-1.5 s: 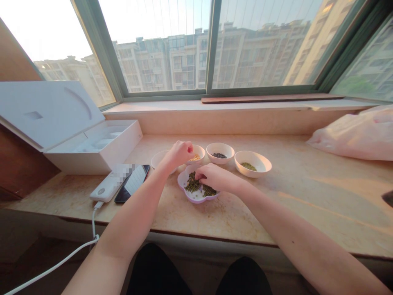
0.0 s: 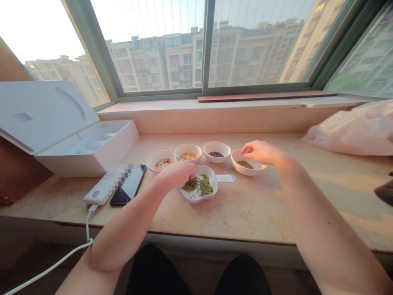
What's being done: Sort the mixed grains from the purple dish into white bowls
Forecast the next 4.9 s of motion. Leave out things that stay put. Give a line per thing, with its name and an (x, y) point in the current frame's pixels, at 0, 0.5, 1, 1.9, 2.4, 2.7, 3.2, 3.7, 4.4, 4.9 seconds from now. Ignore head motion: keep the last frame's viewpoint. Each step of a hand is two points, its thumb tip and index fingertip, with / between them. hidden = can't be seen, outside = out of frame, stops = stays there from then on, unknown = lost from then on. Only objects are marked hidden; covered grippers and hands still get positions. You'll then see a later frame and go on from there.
left hand: (182, 179)/(185, 185) (182, 179)/(185, 186) (184, 178)/(187, 184) (187, 177)/(192, 178) (186, 177)/(190, 179) (186, 178)/(186, 183) (187, 179)/(185, 184) (184, 181)/(184, 187) (188, 178)/(187, 184) (186, 154)/(187, 161)
right hand: (247, 158)/(241, 156) (227, 155)/(223, 156) (209, 169)/(204, 174) (206, 171)/(202, 176) (206, 172)/(202, 177) (199, 179)/(197, 186) (196, 181)/(194, 185) (198, 179)/(197, 186) (204, 175)/(200, 182) (193, 194)/(193, 184)

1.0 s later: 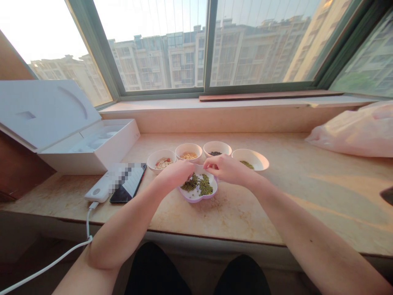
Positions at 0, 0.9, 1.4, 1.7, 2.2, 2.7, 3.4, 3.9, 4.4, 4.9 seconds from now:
left hand: (184, 177)/(187, 183) (187, 177)/(192, 178) (186, 176)/(191, 178) (186, 177)/(187, 182) (187, 178)/(185, 184) (184, 180)/(184, 186) (189, 177)/(188, 183) (187, 153)/(187, 160) (191, 153)/(192, 159) (191, 152)/(193, 158)
right hand: (209, 169)/(204, 173) (206, 171)/(202, 175) (206, 171)/(202, 176) (199, 178)/(198, 185) (196, 181)/(194, 185) (198, 178)/(197, 186) (204, 174)/(200, 181) (193, 194)/(193, 183) (196, 178)/(191, 182) (200, 168)/(193, 172)

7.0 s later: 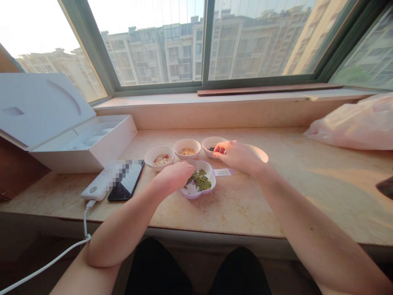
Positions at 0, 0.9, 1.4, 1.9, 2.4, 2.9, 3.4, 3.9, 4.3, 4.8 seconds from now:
left hand: (182, 176)/(187, 181) (181, 173)/(185, 178) (185, 173)/(191, 178) (187, 172)/(191, 178) (188, 174)/(196, 174) (182, 168)/(188, 173) (185, 174)/(191, 179) (187, 174)/(192, 180) (185, 172)/(191, 178) (185, 177)/(186, 185)
right hand: (216, 154)/(216, 158) (212, 159)/(212, 163) (211, 160)/(211, 164) (211, 161)/(211, 164) (211, 162)/(209, 165) (210, 162)/(209, 165) (209, 164)/(208, 166) (209, 165)/(207, 168) stops

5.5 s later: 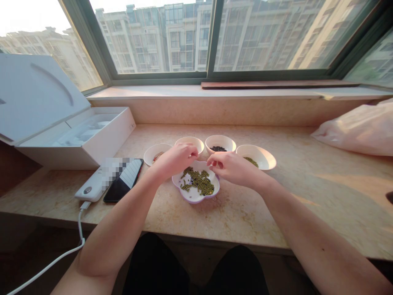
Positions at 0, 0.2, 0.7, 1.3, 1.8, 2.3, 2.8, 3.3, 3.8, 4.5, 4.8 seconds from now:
left hand: (194, 157)/(195, 163) (188, 148)/(189, 155) (190, 149)/(190, 156) (191, 148)/(192, 154) (204, 173)/(204, 178) (209, 188)/(204, 186) (210, 191)/(206, 190) (201, 187)/(201, 187) (204, 188)/(205, 189) (200, 189)/(202, 191) (200, 187)/(199, 190)
right hand: (213, 168)/(208, 170) (211, 184)/(208, 182) (199, 182)/(200, 182) (196, 177)/(196, 183) (234, 143)/(239, 151) (250, 150)/(250, 153) (236, 148)/(236, 152) (222, 156)/(222, 162) (221, 159)/(222, 165) stops

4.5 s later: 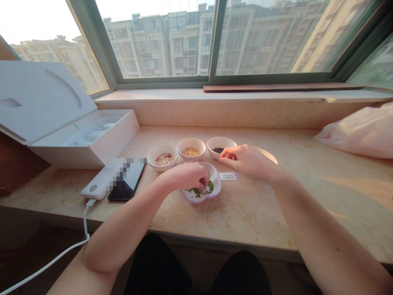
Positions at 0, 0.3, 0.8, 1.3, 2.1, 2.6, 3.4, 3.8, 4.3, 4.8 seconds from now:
left hand: (202, 189)/(203, 191) (201, 187)/(201, 191) (204, 191)/(202, 190) (201, 185)/(202, 188) (204, 177)/(199, 182) (191, 146)/(191, 151) (191, 147)/(194, 152) (191, 147)/(195, 151) (193, 148)/(196, 151) (202, 163)/(199, 169)
right hand: (223, 160)/(224, 166) (223, 161)/(223, 166) (222, 162)/(223, 168) (222, 163)/(223, 169) (221, 164)/(222, 170) (198, 175)/(196, 178) (193, 178)/(191, 181) (194, 175)/(192, 181) (196, 175)/(196, 181) (234, 149)/(233, 153)

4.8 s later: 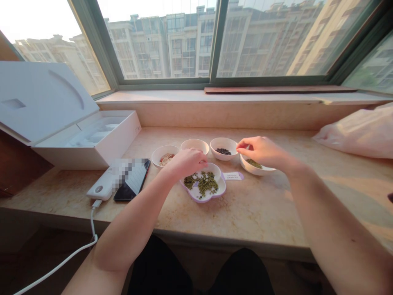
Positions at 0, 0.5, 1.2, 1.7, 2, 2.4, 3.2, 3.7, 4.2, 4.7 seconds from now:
purple flower-shaped dish: (203, 183) (205, 187) (221, 194) stops
white bowl of yellow grains: (195, 147) (195, 147) (195, 147) (195, 147) (195, 147) (197, 148) (276, 144) (324, 142) (337, 152) (347, 155)
white bowl of red and white grains: (165, 157) (165, 157) (165, 157) (165, 157) (165, 157) (168, 160) (169, 162) (180, 153) (327, 128) (348, 138)
left hand: (206, 164)/(203, 170) (209, 167)/(203, 168) (205, 177)/(201, 179) (201, 156)/(196, 166) (172, 144)/(174, 144) (162, 154)/(165, 150) (158, 153)/(163, 153) (163, 150)/(168, 145) (233, 129)/(239, 124) (279, 134)/(275, 132)
right hand: (238, 150)/(236, 154) (257, 159)/(254, 163) (257, 163)/(251, 167) (225, 164)/(221, 165) (200, 161)/(196, 161) (196, 159)/(191, 160) unknown

